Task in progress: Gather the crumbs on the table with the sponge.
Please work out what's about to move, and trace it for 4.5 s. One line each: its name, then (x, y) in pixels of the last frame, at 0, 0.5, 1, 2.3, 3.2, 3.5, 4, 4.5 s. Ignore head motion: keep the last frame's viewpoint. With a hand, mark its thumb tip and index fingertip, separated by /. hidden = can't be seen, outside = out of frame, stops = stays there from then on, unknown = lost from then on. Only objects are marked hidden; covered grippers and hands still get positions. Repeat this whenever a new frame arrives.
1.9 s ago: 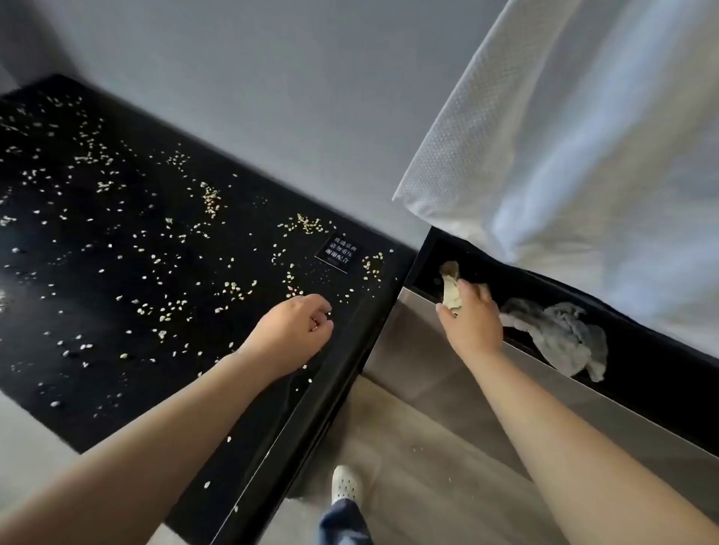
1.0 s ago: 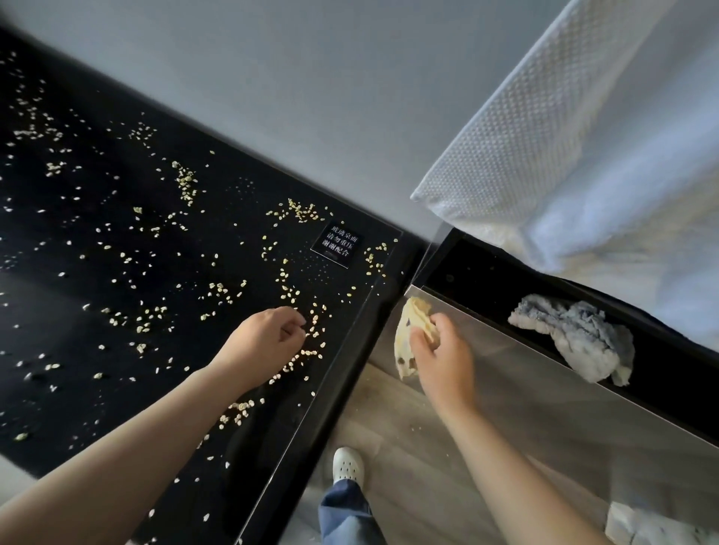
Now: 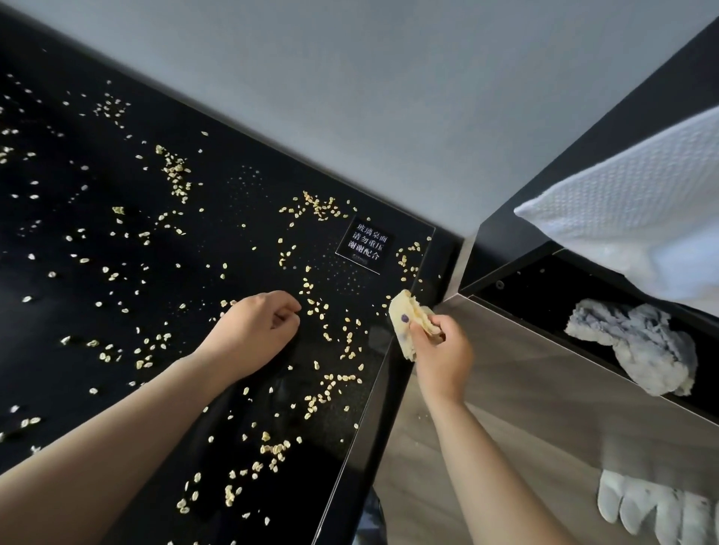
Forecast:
pale yellow sponge cloth: (408, 320) (437, 234) (391, 263) (440, 210) (417, 233) (440, 221) (422, 262) (372, 312)
scattered oat crumbs: (258, 331) (258, 331) (318, 312) (328, 315) (328, 315) (328, 315) (328, 315) (333, 323)
left hand: (297, 313)/(303, 306) (297, 279)/(291, 254) (300, 290)/(286, 254) (304, 301)/(281, 260) (308, 295)/(280, 265) (308, 291)/(282, 262) (304, 298)/(279, 263) (308, 297)/(283, 258)
right hand: (416, 324)/(421, 322) (449, 249)/(450, 233) (403, 269)/(397, 260) (462, 219)/(459, 216) (434, 233)/(433, 235) (461, 225)/(457, 222) (435, 255)/(431, 258) (383, 306)/(377, 304)

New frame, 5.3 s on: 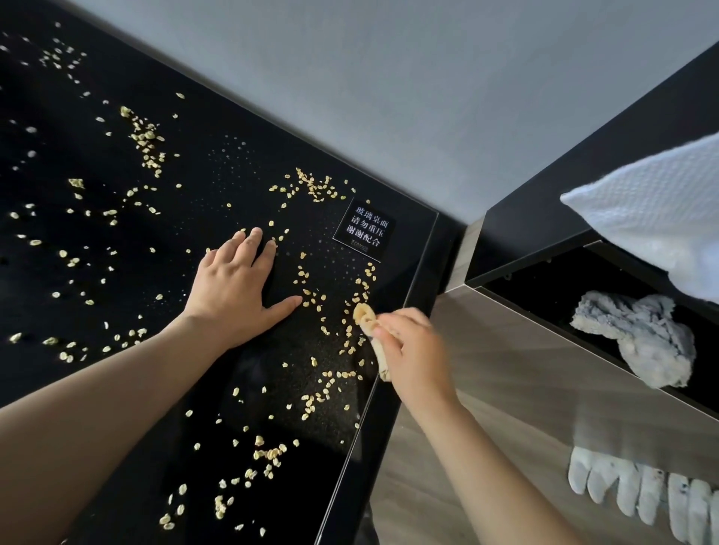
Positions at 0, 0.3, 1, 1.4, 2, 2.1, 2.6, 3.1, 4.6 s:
pale yellow sponge cloth: (370, 333) (413, 286) (409, 289) (381, 333) (370, 350) (344, 385) (403, 295) (361, 418) (396, 359)
scattered oat crumbs: (326, 331) (324, 334) (324, 334) (321, 355) (323, 358) (321, 365) (321, 364) (322, 369) (319, 372)
left hand: (302, 296)/(268, 240) (302, 294)/(269, 238) (283, 359)/(245, 295) (276, 364)/(245, 303) (281, 367)/(245, 304) (278, 368)/(244, 305) (280, 368)/(246, 306) (280, 367)/(245, 302) (270, 376)/(241, 308)
right hand: (382, 324)/(376, 319) (425, 297)/(424, 287) (420, 298)/(417, 294) (393, 333)/(387, 329) (378, 362)/(379, 358) (357, 387)/(354, 383) (417, 302)/(414, 300) (369, 404)/(364, 400) (402, 364)/(406, 359)

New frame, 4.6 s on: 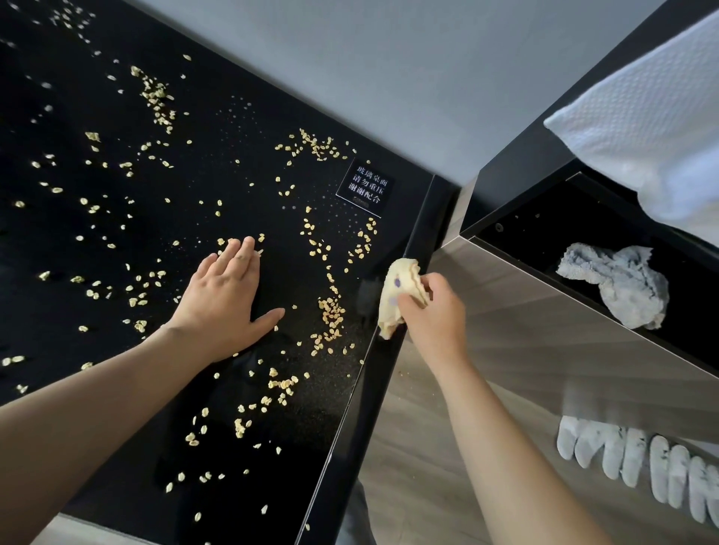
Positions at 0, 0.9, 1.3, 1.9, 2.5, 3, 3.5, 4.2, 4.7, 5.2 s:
pale yellow sponge cloth: (399, 292) (412, 283) (410, 273) (394, 271) (367, 299) (427, 204) (374, 299) (348, 332) (357, 322) (424, 299)
left hand: (284, 307)/(255, 248) (293, 302)/(259, 247) (289, 304)/(257, 246) (286, 304)/(253, 246) (290, 307)/(257, 250) (294, 308)/(258, 255) (295, 303)/(257, 250) (284, 314)/(256, 251) (282, 305)/(257, 243) (245, 399)/(216, 312)
right hand: (405, 296)/(408, 292) (421, 260)/(429, 267) (425, 261)/(430, 256) (394, 271)/(398, 274) (372, 303)/(363, 292) (438, 199)/(431, 189) (384, 301)/(364, 294) (355, 338)/(345, 323) (359, 338)/(352, 322) (427, 305)/(422, 291)

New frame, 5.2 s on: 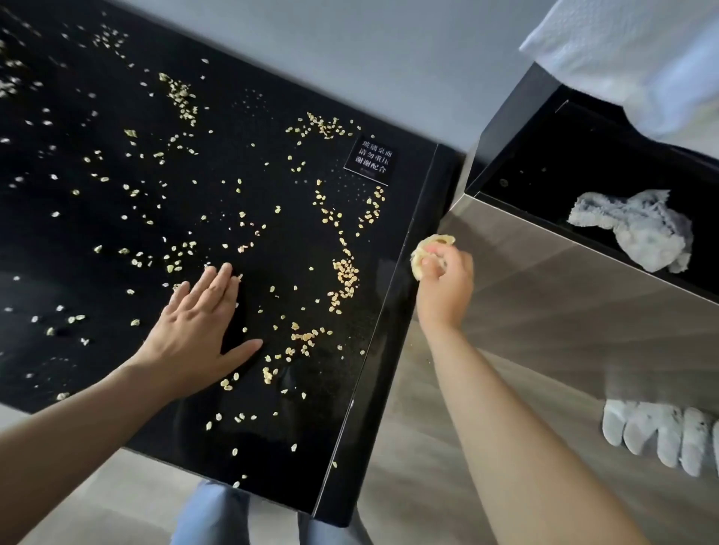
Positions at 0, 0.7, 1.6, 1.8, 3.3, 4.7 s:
pale yellow sponge cloth: (427, 255) (393, 310) (395, 326) (367, 330) (338, 397) (213, 443)
scattered oat crumbs: (340, 272) (340, 272) (340, 272) (340, 272) (340, 272) (321, 306)
left hand: (262, 337)/(237, 270) (252, 339)/(230, 272) (250, 343)/(231, 267) (251, 341)/(232, 263) (180, 400)/(195, 322) (160, 396)/(197, 326)
right hand: (430, 260)/(425, 248) (393, 319)/(387, 307) (393, 334)/(388, 324) (363, 347)/(359, 335) (334, 412)/(331, 402) (209, 457)/(204, 447)

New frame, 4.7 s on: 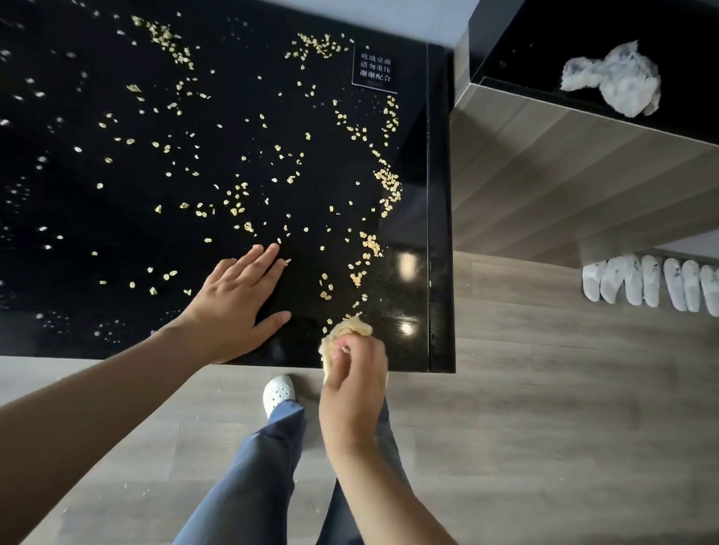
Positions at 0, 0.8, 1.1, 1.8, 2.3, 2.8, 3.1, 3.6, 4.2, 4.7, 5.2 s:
pale yellow sponge cloth: (340, 340) (352, 287) (396, 239) (411, 189) (411, 158) (360, 176) (405, 128) (409, 102) (347, 105) (310, 97) (319, 99)
scattered oat crumbs: (371, 219) (367, 226) (371, 226) (347, 228) (324, 228) (315, 222) (315, 223) (323, 223) (325, 199) (328, 195) (318, 187)
left hand: (289, 311)/(281, 258) (278, 323)/(273, 268) (277, 321)/(268, 270) (294, 299)/(274, 261) (302, 292)/(274, 262) (298, 266)/(273, 256) (323, 223)/(278, 200) (296, 195)/(260, 170) (275, 175)/(257, 152) (272, 160)/(257, 149) (266, 117)/(250, 101)
right hand: (340, 353)/(336, 343) (359, 291)/(353, 284) (398, 248)/(393, 239) (412, 198)/(409, 191) (418, 163)/(411, 153) (364, 175)/(358, 172) (411, 132)/(404, 127) (414, 106)/(409, 96) (352, 112)/(348, 107) (316, 99)/(309, 94) (323, 108)/(315, 100)

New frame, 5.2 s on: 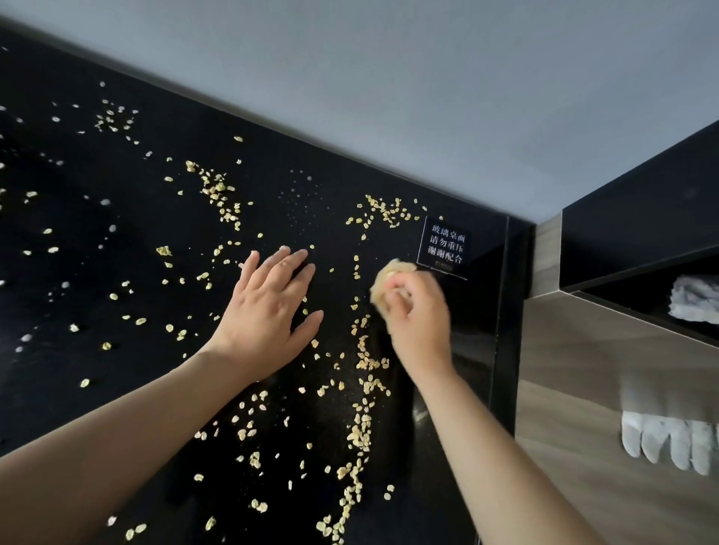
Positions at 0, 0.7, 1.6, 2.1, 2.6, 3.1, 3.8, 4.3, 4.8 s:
pale yellow sponge cloth: (389, 284) (480, 334) (488, 221) (393, 223) (373, 195) (387, 187) (369, 253) (368, 257) (402, 282)
scattered oat crumbs: (363, 365) (364, 353) (364, 353) (367, 320) (370, 322) (369, 325) (364, 336) (365, 342) (364, 349)
left hand: (321, 310)/(307, 270) (340, 301)/(311, 257) (351, 301)/(323, 263) (353, 292)/(326, 257) (350, 289)/(329, 255) (306, 308)/(276, 260) (300, 317)/(273, 266) (304, 316)/(276, 259) (274, 378)/(252, 323)
right hand: (390, 293)/(384, 287) (483, 346)/(482, 335) (494, 228)/(491, 220) (400, 220)/(393, 217) (378, 198)/(371, 192) (391, 194)/(385, 189) (371, 255)/(365, 251) (373, 262)/(365, 255) (405, 288)/(398, 279)

